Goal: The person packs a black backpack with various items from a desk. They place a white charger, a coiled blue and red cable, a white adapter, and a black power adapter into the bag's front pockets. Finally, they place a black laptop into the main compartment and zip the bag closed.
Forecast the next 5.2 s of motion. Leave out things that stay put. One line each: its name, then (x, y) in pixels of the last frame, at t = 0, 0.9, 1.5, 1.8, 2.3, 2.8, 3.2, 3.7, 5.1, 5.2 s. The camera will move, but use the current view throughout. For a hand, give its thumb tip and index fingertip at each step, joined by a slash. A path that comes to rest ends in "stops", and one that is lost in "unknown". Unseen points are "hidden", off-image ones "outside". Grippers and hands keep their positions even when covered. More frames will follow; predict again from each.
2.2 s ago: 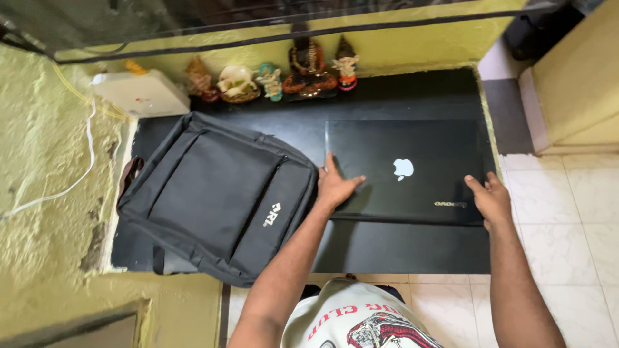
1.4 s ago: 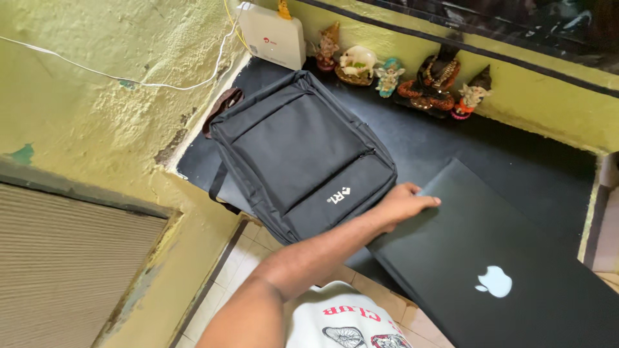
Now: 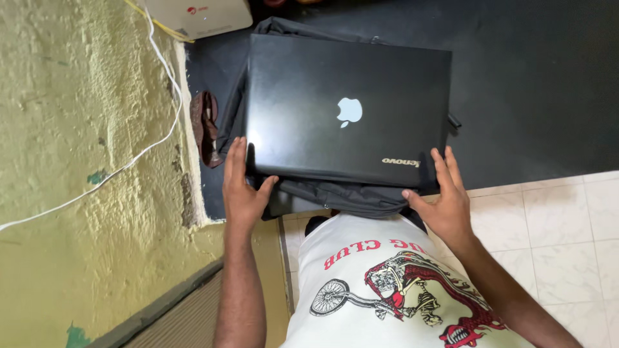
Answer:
black Lenovo laptop: (349, 111) (350, 96) (344, 105) (340, 109) (334, 118) (424, 118) (574, 121) (596, 156) (478, 140) (465, 137)
black backpack: (334, 191) (334, 191) (334, 191) (334, 191) (334, 191) (334, 191) (376, 135) (358, 129) (442, 151) (428, 156)
left hand: (276, 179)/(244, 137) (263, 131)/(224, 109) (249, 157)/(224, 144) (255, 156)/(229, 142) (241, 146)/(226, 138) (322, 138)/(291, 116) (447, 130)/(421, 100) (415, 165)/(399, 131) (465, 158)/(461, 135) (466, 161)/(463, 139)
right hand: (407, 194)/(437, 149) (479, 131)/(476, 115) (448, 146)/(462, 121) (423, 131)/(428, 116) (417, 128)/(409, 128) (489, 163)/(468, 151) outside/(597, 179) outside/(612, 201) (473, 165)/(456, 157) (451, 160)/(435, 150)

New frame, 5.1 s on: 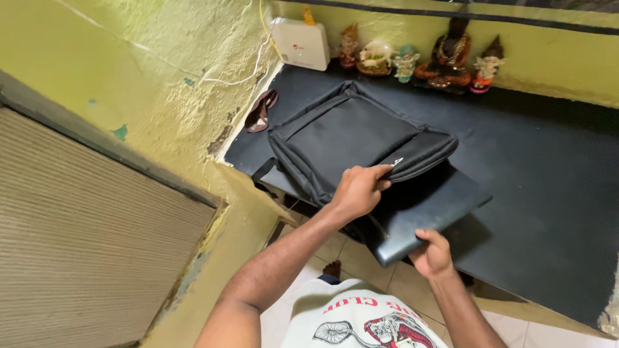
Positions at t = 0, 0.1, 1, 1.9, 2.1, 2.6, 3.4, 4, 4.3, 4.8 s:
black Lenovo laptop: (430, 213) (419, 202) hidden (409, 177) (400, 189) hidden hidden hidden hidden hidden
black backpack: (356, 147) (346, 145) (356, 143) (355, 138) (358, 149) (348, 150) (338, 146) (339, 144) (335, 144) (343, 147)
left hand: (385, 181)/(390, 165) (385, 182)/(389, 168) (406, 196)/(426, 162) (407, 148)/(413, 143) (401, 155)/(418, 147) (404, 164)/(421, 154) (401, 165)/(419, 154) (400, 161)/(422, 145) (385, 180)/(391, 167) (359, 229)/(363, 244)
right hand: (419, 231)/(411, 221) (402, 215)/(394, 204) (395, 179)/(379, 176) (396, 182)/(429, 171) (411, 192)/(422, 173) (437, 177)/(444, 162) (444, 169)/(449, 161) (387, 214)/(391, 208) (376, 217)/(379, 203) (355, 233)/(351, 204)

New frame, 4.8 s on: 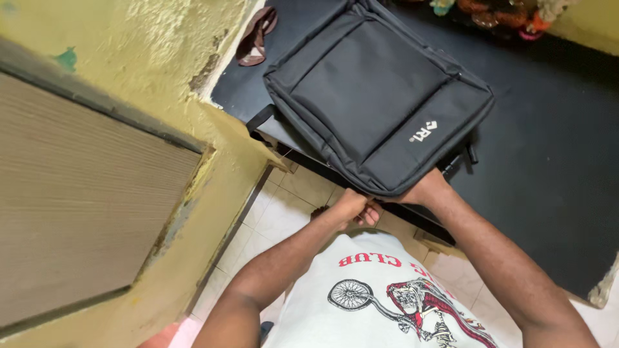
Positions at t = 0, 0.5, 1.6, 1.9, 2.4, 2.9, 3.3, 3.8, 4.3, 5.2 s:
black backpack: (375, 99) (373, 102) (377, 101) (379, 103) (381, 108) (381, 106) (378, 101) (363, 101) (382, 92) (366, 88)
left hand: (376, 192)/(378, 207) (364, 196)/(358, 213) (382, 203)/(379, 198) (393, 197)/(394, 183) (442, 155)/(444, 142) (437, 153)/(439, 139) (441, 152)/(444, 137) (448, 165)/(454, 149) (331, 182)/(327, 169) (313, 165)/(309, 163)
right hand: (377, 200)/(374, 167) (394, 172)/(388, 142) (463, 159)/(465, 135) (474, 162)/(475, 148) (475, 173)/(473, 163) (484, 176)/(491, 170) (492, 162)/(491, 158) (436, 196)/(441, 164) (388, 207)/(405, 183) (372, 226)/(368, 212)

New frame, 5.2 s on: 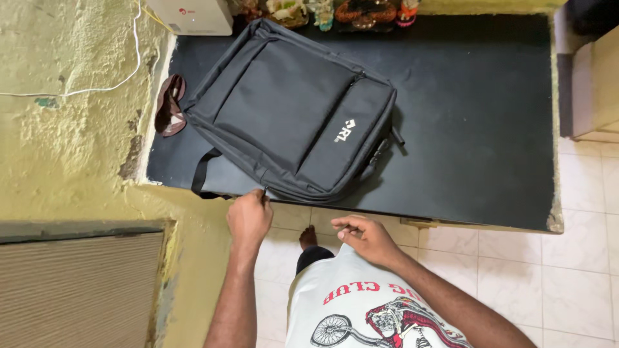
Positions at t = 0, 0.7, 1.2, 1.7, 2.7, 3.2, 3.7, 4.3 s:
black backpack: (290, 110) (302, 110) (304, 109) (298, 106) (296, 96) (301, 98) (294, 99) (297, 102)
left hand: (269, 194)/(265, 193) (276, 187)/(273, 190) (278, 185)/(274, 188) (288, 204)/(284, 191) (285, 174)/(282, 184) (281, 170)/(279, 181) (279, 169)/(278, 179) (285, 173)/(274, 189)
right hand: (342, 234)/(335, 221) (324, 232)/(318, 221) (311, 225)/(308, 215) (298, 204)/(292, 202) (295, 191)/(291, 197) (296, 190)/(290, 199) (277, 188)/(280, 203) (282, 186)/(290, 202)

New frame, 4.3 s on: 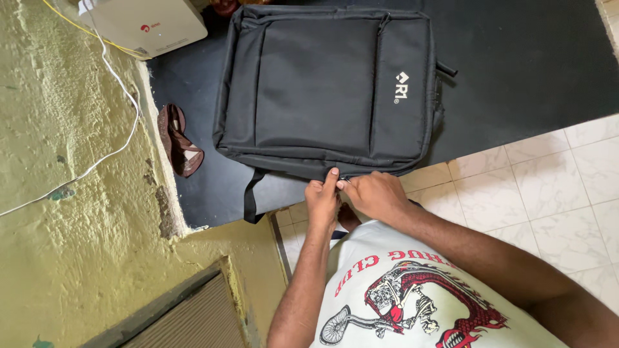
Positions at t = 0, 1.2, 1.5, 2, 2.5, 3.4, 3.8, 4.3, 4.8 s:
black backpack: (327, 90) (327, 77) (328, 78) (326, 83) (340, 73) (330, 74) (326, 78) (329, 81) (325, 83)
left hand: (334, 169)/(331, 191) (366, 184)/(366, 189) (373, 177)/(377, 185) (360, 186)/(364, 198) (450, 112)/(442, 110) (438, 103)/(433, 104) (448, 101)/(439, 102) (452, 102)/(439, 114) (412, 129)/(401, 140)
right hand: (343, 185)/(356, 196) (406, 177)/(410, 176) (406, 175)/(412, 173) (438, 99)/(442, 99) (447, 87)/(446, 82) (423, 10)/(423, 6) (376, 12)/(367, 6) (371, 17)/(362, 16) (393, 2)/outside

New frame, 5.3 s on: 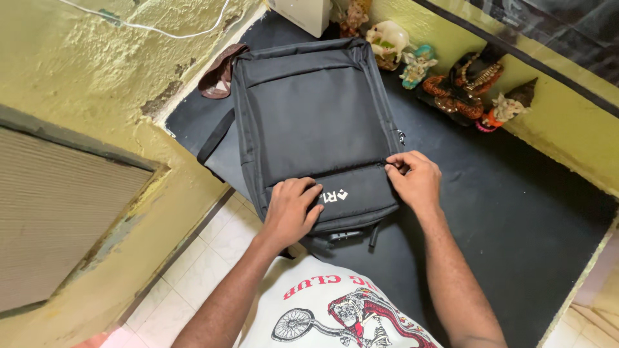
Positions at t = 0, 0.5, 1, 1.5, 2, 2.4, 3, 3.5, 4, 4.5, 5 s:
black backpack: (317, 137) (315, 141) (317, 138) (311, 144) (329, 140) (326, 133) (317, 137) (321, 126) (328, 125) (336, 131) (326, 129)
left hand: (321, 205)/(320, 184) (321, 210)/(318, 186) (294, 222)/(296, 209) (227, 201)/(231, 196) (215, 208)/(218, 202) (225, 197)/(227, 194) (269, 196)/(256, 174) (274, 205)/(265, 185) (319, 247)/(325, 232) (337, 245)/(343, 230) (341, 237)/(335, 230)
right hand: (388, 164)/(390, 157) (391, 159)/(398, 154) (381, 149)/(401, 131) (313, 110)/(336, 75) (325, 67)/(337, 45) (212, 147)/(214, 129) (411, 210)/(414, 203) (394, 215)/(386, 213) (391, 219)/(393, 211) (356, 236)/(354, 223) (351, 231)/(354, 223)

